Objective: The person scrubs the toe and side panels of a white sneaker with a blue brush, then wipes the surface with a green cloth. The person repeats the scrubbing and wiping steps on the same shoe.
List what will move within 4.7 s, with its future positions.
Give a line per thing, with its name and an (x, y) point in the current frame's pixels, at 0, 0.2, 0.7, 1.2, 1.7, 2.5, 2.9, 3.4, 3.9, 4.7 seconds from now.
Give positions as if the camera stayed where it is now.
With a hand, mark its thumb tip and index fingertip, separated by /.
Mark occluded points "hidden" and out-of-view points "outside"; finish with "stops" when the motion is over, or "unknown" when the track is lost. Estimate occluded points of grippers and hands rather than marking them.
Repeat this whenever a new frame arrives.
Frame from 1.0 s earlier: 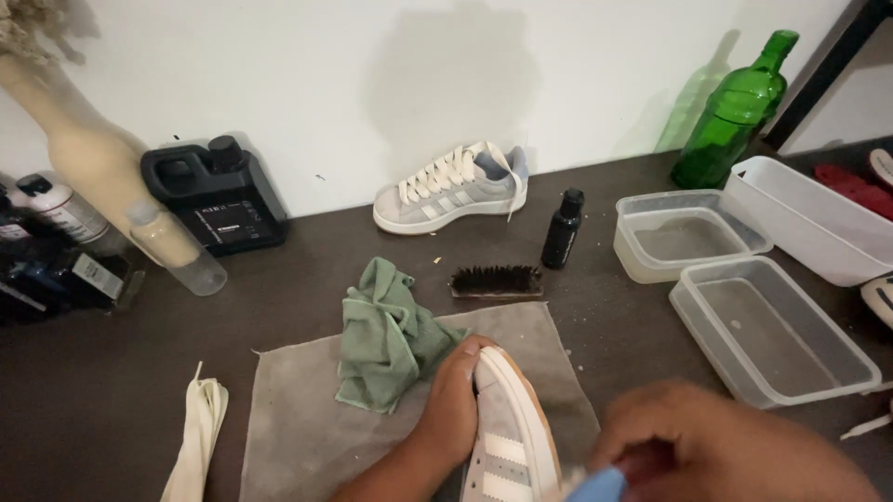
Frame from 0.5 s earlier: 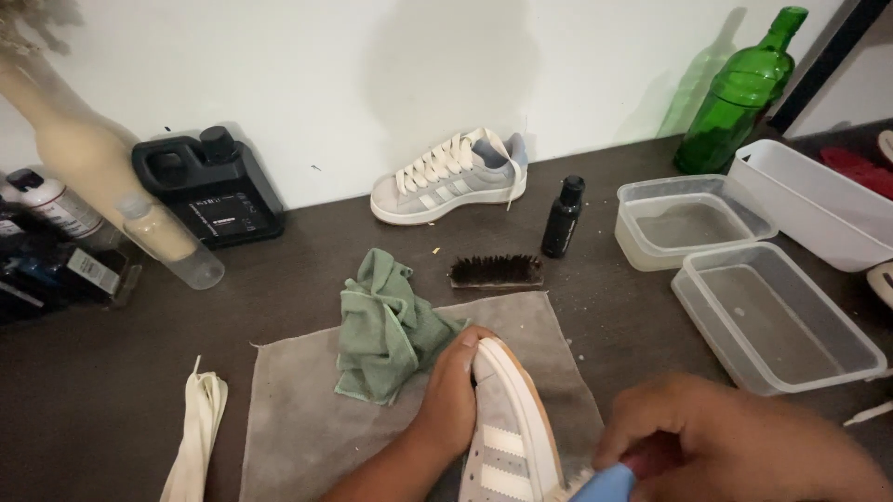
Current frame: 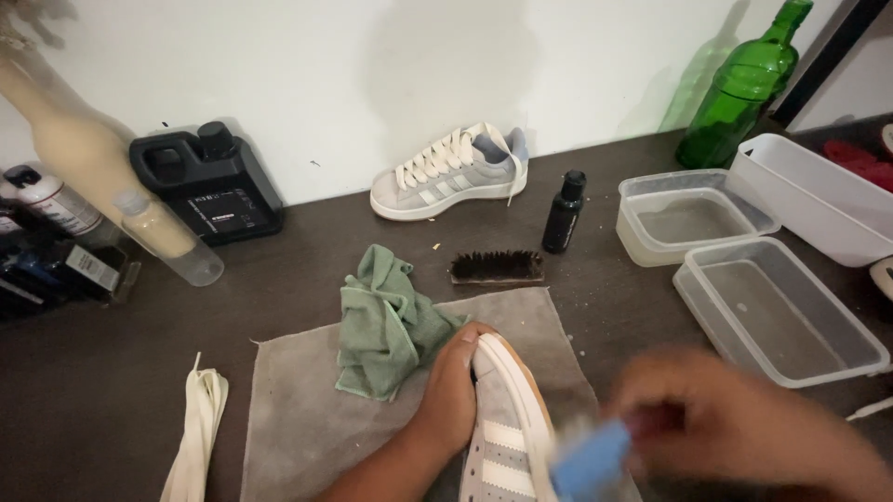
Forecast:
blue scrub brush with dark red handle: (600, 455) (589, 392) (590, 459) (602, 465) (590, 403) (573, 459) (566, 475) (579, 470) (567, 449) (560, 483)
left hand: (467, 337)/(496, 349) (470, 336)/(496, 352) (469, 337)/(495, 352) (468, 335)/(494, 352) (469, 335)/(494, 354) (466, 334)/(493, 351) (484, 334)/(491, 357) stops
right hand: (621, 468)/(610, 438) (609, 416)/(597, 387) (619, 462)/(588, 453) (625, 484)/(608, 461) (588, 395)/(618, 379) (564, 431)/(592, 406) (565, 442)/(582, 427) (569, 426)/(582, 410) (568, 386)/(582, 380) (557, 418)/(578, 423)

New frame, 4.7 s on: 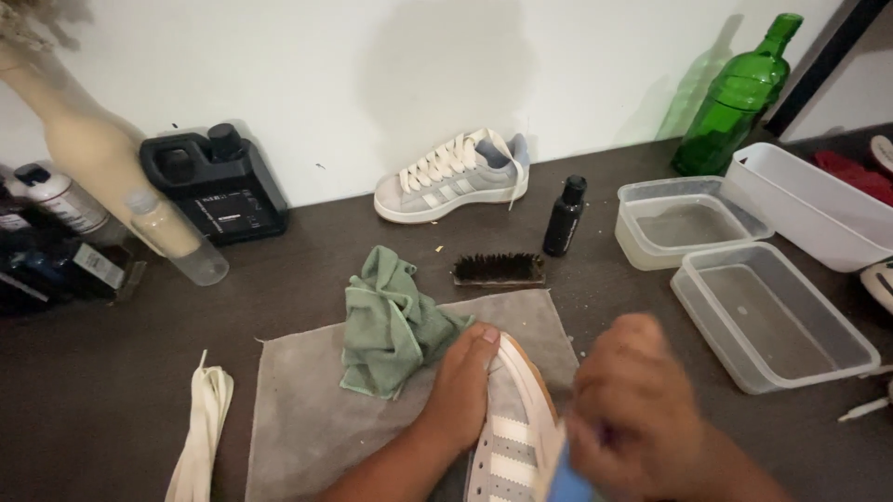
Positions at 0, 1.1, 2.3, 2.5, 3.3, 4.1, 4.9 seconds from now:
blue scrub brush with dark red handle: (565, 474) (568, 486) (576, 432) (577, 482) (577, 435) (573, 378) (538, 409)
right hand: (562, 412)/(583, 417) (556, 458)/(580, 452) (588, 360)/(605, 375) (570, 450)/(571, 435) (588, 369)/(598, 379) (594, 322)/(612, 343) (560, 345)/(579, 366)

